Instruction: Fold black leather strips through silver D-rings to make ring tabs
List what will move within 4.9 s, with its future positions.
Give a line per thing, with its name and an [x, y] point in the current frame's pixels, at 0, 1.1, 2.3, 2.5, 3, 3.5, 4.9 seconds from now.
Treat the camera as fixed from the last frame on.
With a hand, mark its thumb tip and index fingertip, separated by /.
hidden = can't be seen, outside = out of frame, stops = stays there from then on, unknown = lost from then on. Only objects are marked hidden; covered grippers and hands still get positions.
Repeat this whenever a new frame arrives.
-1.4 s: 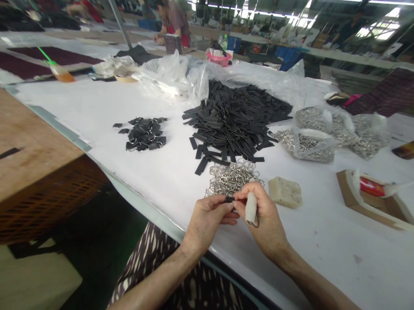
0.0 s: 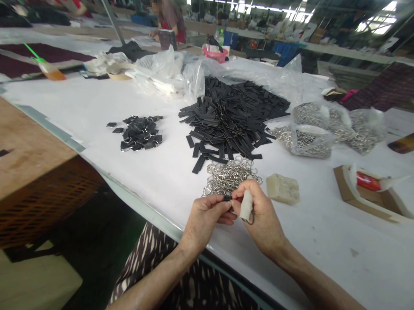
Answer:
white-handled awl tool: [246, 205] [318, 171] [313, 185] [304, 188] [291, 191] [283, 189] [304, 183]
folded black leather tab with D-ring: [228, 198] [231, 199] [236, 206] [236, 205] [239, 208] [240, 212] [227, 205]
left hand: [233, 203]/[236, 206] [239, 201]/[234, 202] [243, 206]/[236, 209] [242, 207]/[234, 207] [245, 210]/[239, 213] [242, 214]/[241, 226] [228, 202]/[225, 207]
right hand: [235, 203]/[237, 197] [302, 173]/[300, 181] [286, 182]/[284, 191] [276, 186]/[275, 195] [267, 189]/[265, 199] [264, 186]/[266, 198] [278, 180]/[280, 184]

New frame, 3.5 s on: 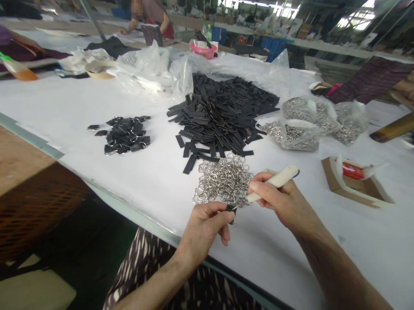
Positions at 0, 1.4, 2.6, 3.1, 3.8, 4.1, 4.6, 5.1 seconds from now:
white-handled awl tool: [272, 185] [292, 178] [286, 180] [286, 173] [273, 181] [273, 185] [230, 209] [223, 211]
folded black leather tab with D-ring: [231, 211] [218, 205] hidden hidden hidden hidden hidden hidden
black leather strip: hidden hidden hidden hidden hidden [211, 156] [192, 167] [197, 204]
left hand: [234, 214]/[232, 226] [219, 202]/[217, 207] [199, 155]/[196, 146] [200, 159]/[201, 159] [207, 162]/[210, 163] [214, 160]/[212, 159] [197, 166]/[197, 168] [201, 202]/[204, 201]
right hand: [253, 183]/[256, 196] [266, 177]/[269, 180] [262, 172]/[261, 172] [264, 165]/[265, 166] [252, 172]/[252, 167] [252, 176]/[249, 175] [222, 208]/[219, 211] [225, 208]/[217, 209]

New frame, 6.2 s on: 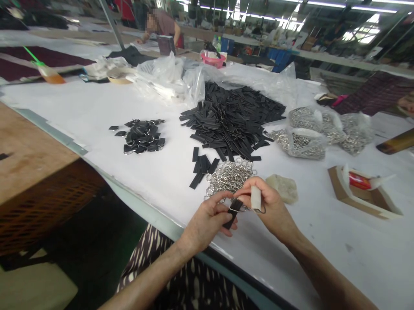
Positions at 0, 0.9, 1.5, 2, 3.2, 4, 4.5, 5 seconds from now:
white-handled awl tool: [256, 198] [244, 222] [248, 214] [247, 210] [247, 211] [245, 212] [244, 213] [248, 209]
black leather strip: [232, 214] [221, 203] [227, 201] [225, 204] [224, 207] stops
silver D-ring: [233, 210] [222, 204] [228, 207] [228, 210] [228, 213] [227, 215] stops
left hand: [235, 217]/[236, 200] [221, 202]/[221, 202] [228, 205]/[234, 209] [230, 212]/[235, 216] stops
right hand: [242, 196]/[244, 195] [234, 216]/[225, 214] [235, 207]/[237, 205] [232, 206]/[237, 202] [234, 208]/[238, 205] [232, 209]/[234, 206] [232, 209]/[234, 206] [234, 205]/[239, 203]

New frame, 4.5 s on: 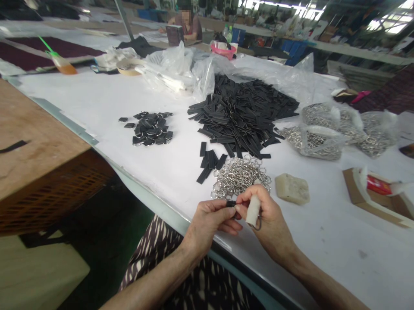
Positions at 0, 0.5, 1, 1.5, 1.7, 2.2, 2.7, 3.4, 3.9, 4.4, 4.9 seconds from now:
white-handled awl tool: [253, 211] [258, 207] [329, 181] [339, 175] [330, 173] [351, 176] [308, 192] [291, 192] [321, 180] [307, 184] [268, 202]
black leather strip: [231, 204] [230, 205] [232, 205] [236, 201] [239, 201] [240, 205] [245, 208] [250, 220] [239, 214] hidden hidden
silver D-ring: [235, 213] [233, 214] [234, 215] [238, 210] [241, 210] [243, 214] [247, 217] [249, 231] [239, 225] hidden hidden
left hand: [238, 209]/[241, 214] [236, 208]/[240, 213] [237, 207]/[239, 214] [245, 204]/[244, 208] [247, 205]/[246, 210] [248, 207]/[249, 215] [249, 215]/[255, 221] [254, 227]/[257, 237] [246, 218]/[247, 229] [159, 130]/[151, 120] [210, 173]/[212, 173]
right hand: [240, 206]/[242, 203] [243, 203]/[247, 200] [307, 178]/[297, 181] [317, 174]/[317, 183] [311, 174]/[312, 182] [317, 173]/[319, 182] [281, 190]/[286, 201] [274, 188]/[279, 200] [296, 179]/[300, 190] [281, 176]/[281, 185] [255, 196]/[250, 194]

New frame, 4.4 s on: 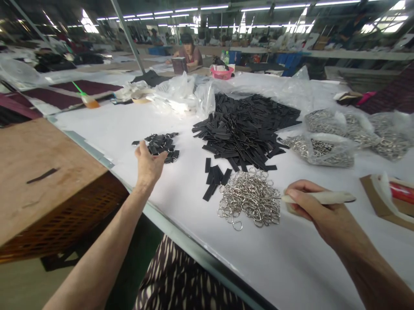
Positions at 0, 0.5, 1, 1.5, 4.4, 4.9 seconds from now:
white-handled awl tool: [317, 198] [278, 219] [245, 233] [255, 229] hidden hidden
black leather strip: [210, 192] [214, 185] [211, 201] [228, 218] hidden hidden
left hand: [167, 152]/[160, 143] [217, 189]/[218, 188] [217, 195]/[216, 195] [231, 216]/[231, 210] unknown
right hand: [288, 191]/[290, 199] [263, 213]/[259, 210] [242, 226]/[235, 228] [248, 221]/[247, 225] unknown

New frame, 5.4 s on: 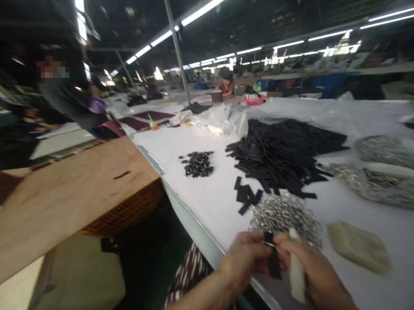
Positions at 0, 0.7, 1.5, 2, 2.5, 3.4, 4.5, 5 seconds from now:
white-handled awl tool: [297, 265] [293, 277] [299, 275] [304, 264] [309, 258] [313, 255] [306, 252] [306, 254]
black leather strip: [272, 255] [268, 243] [269, 241] [273, 238] [273, 240] [281, 244] [276, 241] [277, 244]
silver D-ring: [270, 245] [269, 235] [271, 247] [277, 246] [278, 249] [284, 250] [280, 251] [280, 254]
left hand: [279, 255]/[283, 250] [265, 228]/[273, 236] [270, 243]/[263, 232] [277, 244]/[277, 237] [279, 246]/[280, 242] [285, 252]/[281, 236] [284, 250]/[289, 255] [285, 251]/[290, 257]
right hand: [289, 257]/[281, 261] [283, 263]/[276, 270] [284, 261]/[282, 264] [284, 251]/[288, 250] [286, 246]/[288, 238] [291, 247]/[296, 240] [287, 247]/[291, 240] [288, 248]/[291, 243]

